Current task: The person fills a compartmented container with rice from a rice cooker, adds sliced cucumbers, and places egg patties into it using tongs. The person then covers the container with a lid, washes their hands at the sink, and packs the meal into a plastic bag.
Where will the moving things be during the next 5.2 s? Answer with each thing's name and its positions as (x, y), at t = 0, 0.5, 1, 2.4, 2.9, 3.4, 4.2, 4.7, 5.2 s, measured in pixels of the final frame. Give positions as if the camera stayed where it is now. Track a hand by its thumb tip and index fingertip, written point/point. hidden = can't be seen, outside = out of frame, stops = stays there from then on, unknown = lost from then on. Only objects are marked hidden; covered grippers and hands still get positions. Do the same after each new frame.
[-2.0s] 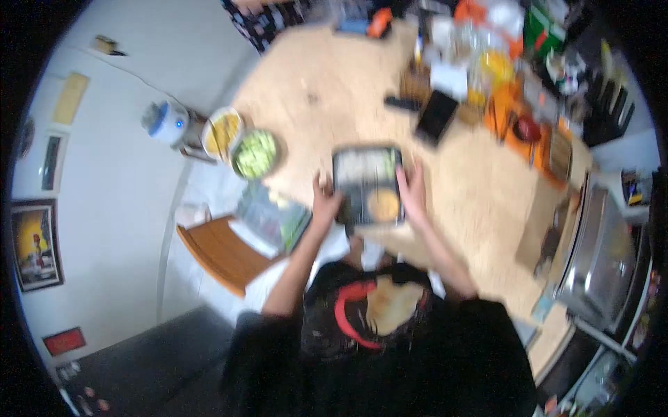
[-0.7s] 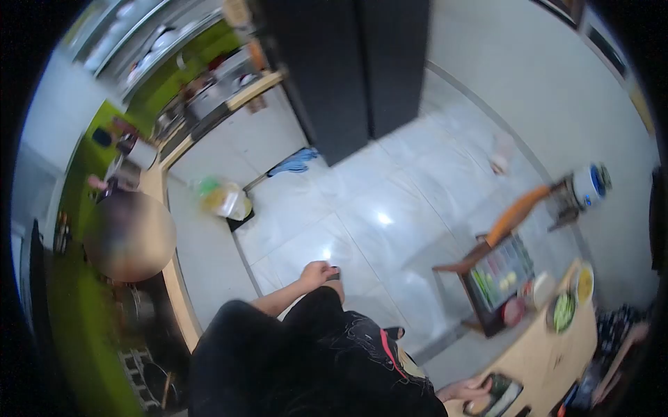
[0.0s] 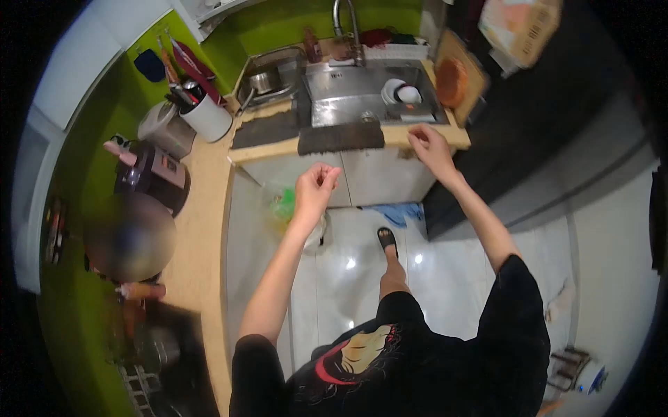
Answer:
metal faucet handle: (360, 58) (352, 46) (350, 41) hidden hidden hidden hidden hidden hidden
left hand: (333, 169)/(333, 171) (347, 58)/(347, 61) (341, 63)/(345, 61) (486, 218)/(491, 213) (449, 357)/(443, 348) outside outside outside unknown
right hand: (412, 136)/(412, 132) (350, 57)/(349, 52) (352, 51)/(352, 50) (445, 258)/(446, 261) (393, 400)/(387, 401) outside outside outside outside

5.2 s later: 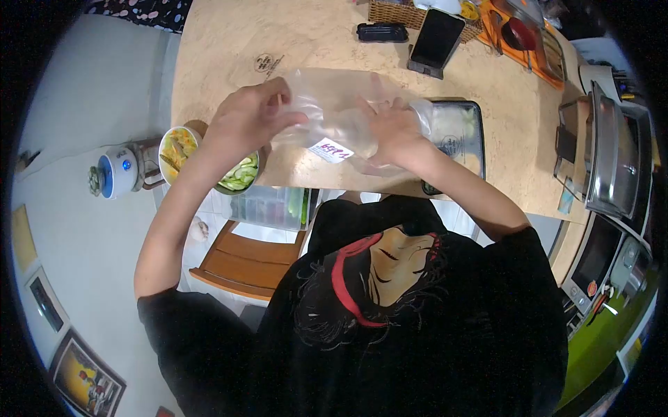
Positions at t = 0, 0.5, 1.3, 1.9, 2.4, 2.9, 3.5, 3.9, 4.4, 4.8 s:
black compartment meal container with clear lid: (453, 144) (449, 145) (463, 204) (509, 132) (418, 101) (418, 132) (394, 133) (398, 135) (416, 151) (396, 158)
clear plastic bag with white label: (339, 123) (408, 124) (445, 142) (480, 132) (497, 131) (429, 133) (399, 136) (398, 141) (425, 162) (408, 175)
left hand: (295, 110)/(283, 100) (322, 40)/(315, 27) (369, 87)/(399, 59) (542, 102)/(528, 52) (527, 207)/(557, 170) (395, 162)/(403, 159) (369, 197)/(370, 178) (377, 202)/(381, 190) (388, 214)/(377, 202) (390, 204)/(388, 197)
right hand: (374, 163)/(357, 105) (473, 145)/(493, 141) (478, 220)/(470, 214) (521, 175)/(532, 160) (456, 151)/(455, 137) (450, 138)/(434, 135) (426, 155)/(424, 146) (438, 152)/(447, 138) (470, 121)/(468, 110) (405, 121)/(405, 113)

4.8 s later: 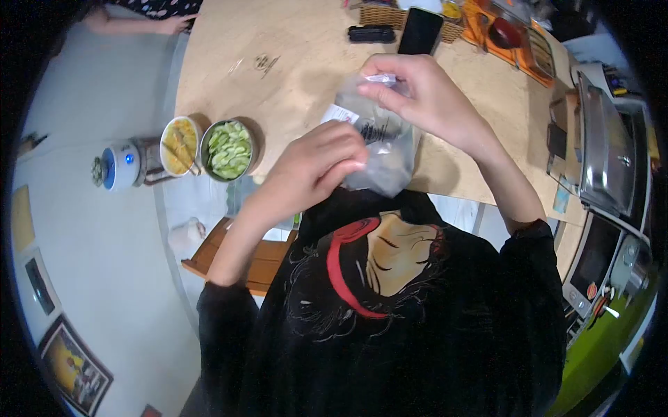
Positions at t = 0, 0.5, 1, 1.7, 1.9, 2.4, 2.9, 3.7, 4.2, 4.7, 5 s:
black compartment meal container with clear lid: (374, 138) (353, 128) (343, 127) stops
clear plastic bag with white label: (374, 136) (347, 108) (369, 43) (360, 12) (357, 17) (365, 20) (368, 22) (359, 20) (318, 93) (315, 124) (309, 121)
wrapped disposable cutlery packet: hidden hidden hidden outside outside outside outside outside outside (329, 123) hidden
left hand: (360, 165)/(356, 158) (354, 116)/(348, 104) (342, 118)/(335, 115) (345, 130)/(332, 119) (344, 131)/(331, 120) (344, 129)/(334, 119) (348, 126)/(339, 115) (346, 126)/(338, 115) (292, 89)/(302, 75) (301, 76)/(311, 65) (363, 141)/(356, 118)
right hand: (369, 88)/(372, 84) (387, 83)/(370, 74) outside outside outside outside outside outside unknown

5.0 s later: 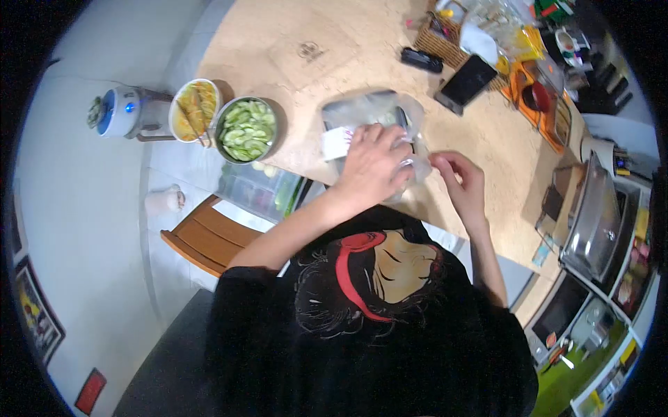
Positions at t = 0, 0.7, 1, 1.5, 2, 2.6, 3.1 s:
black compartment meal container with clear lid: (367, 138) outside outside hidden hidden hidden hidden
clear plastic bag with white label: (374, 138) outside outside hidden hidden hidden hidden
clear plastic bag with printed logo: (310, 51) (310, 51) (311, 52) (351, 12) outside outside hidden
left hand: (406, 169)/(408, 146) outside outside outside outside outside (426, 54)/(428, 50)
right hand: (436, 162)/(433, 157) (445, 159)/(439, 157) (318, 86)/(313, 74) (387, 28)/(379, 16) (519, 111)/(547, 109) (485, 149)/(501, 142) (482, 153)/(498, 146)

